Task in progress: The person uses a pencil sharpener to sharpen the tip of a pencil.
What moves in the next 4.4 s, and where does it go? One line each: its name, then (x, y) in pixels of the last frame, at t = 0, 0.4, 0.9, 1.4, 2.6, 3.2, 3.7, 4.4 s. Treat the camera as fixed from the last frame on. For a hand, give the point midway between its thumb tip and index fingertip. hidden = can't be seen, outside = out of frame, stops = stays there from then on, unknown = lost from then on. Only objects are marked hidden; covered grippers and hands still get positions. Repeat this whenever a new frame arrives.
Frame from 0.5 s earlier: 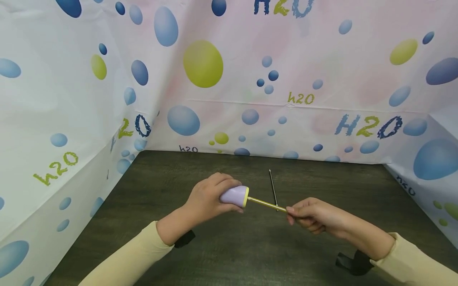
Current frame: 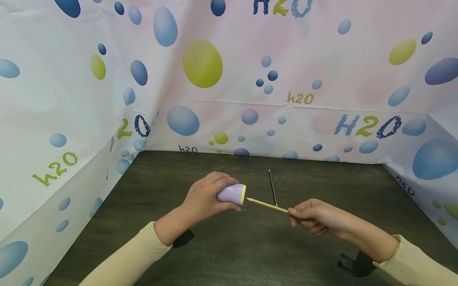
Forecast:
purple and yellow pencil sharpener: (232, 195) (228, 193) (221, 194) (217, 195) (216, 197) stops
yellow pencil: (278, 208) (279, 208) (280, 205) (280, 199) (262, 186) (258, 183) (251, 180) (245, 183)
left hand: (238, 198) (234, 196) (227, 198) (224, 199) stops
right hand: (292, 219) (294, 219) (291, 216) (282, 206) (260, 194) (255, 188) (248, 187) (243, 189)

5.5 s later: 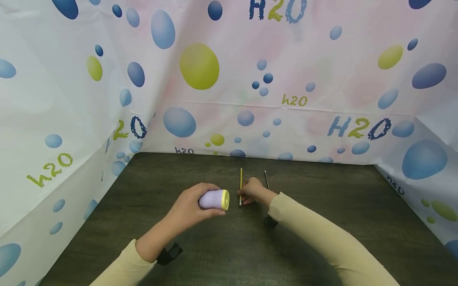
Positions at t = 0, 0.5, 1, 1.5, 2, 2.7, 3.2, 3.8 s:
purple and yellow pencil sharpener: (214, 199) (213, 199) (210, 192) (207, 185) (206, 170) (210, 155) (212, 159) (213, 164)
left hand: (221, 202) (220, 201) (214, 195) (209, 186) (209, 168) (212, 154) (213, 157) (214, 163)
right hand: (239, 192) (239, 192) (242, 199) (240, 213) (240, 214) unknown

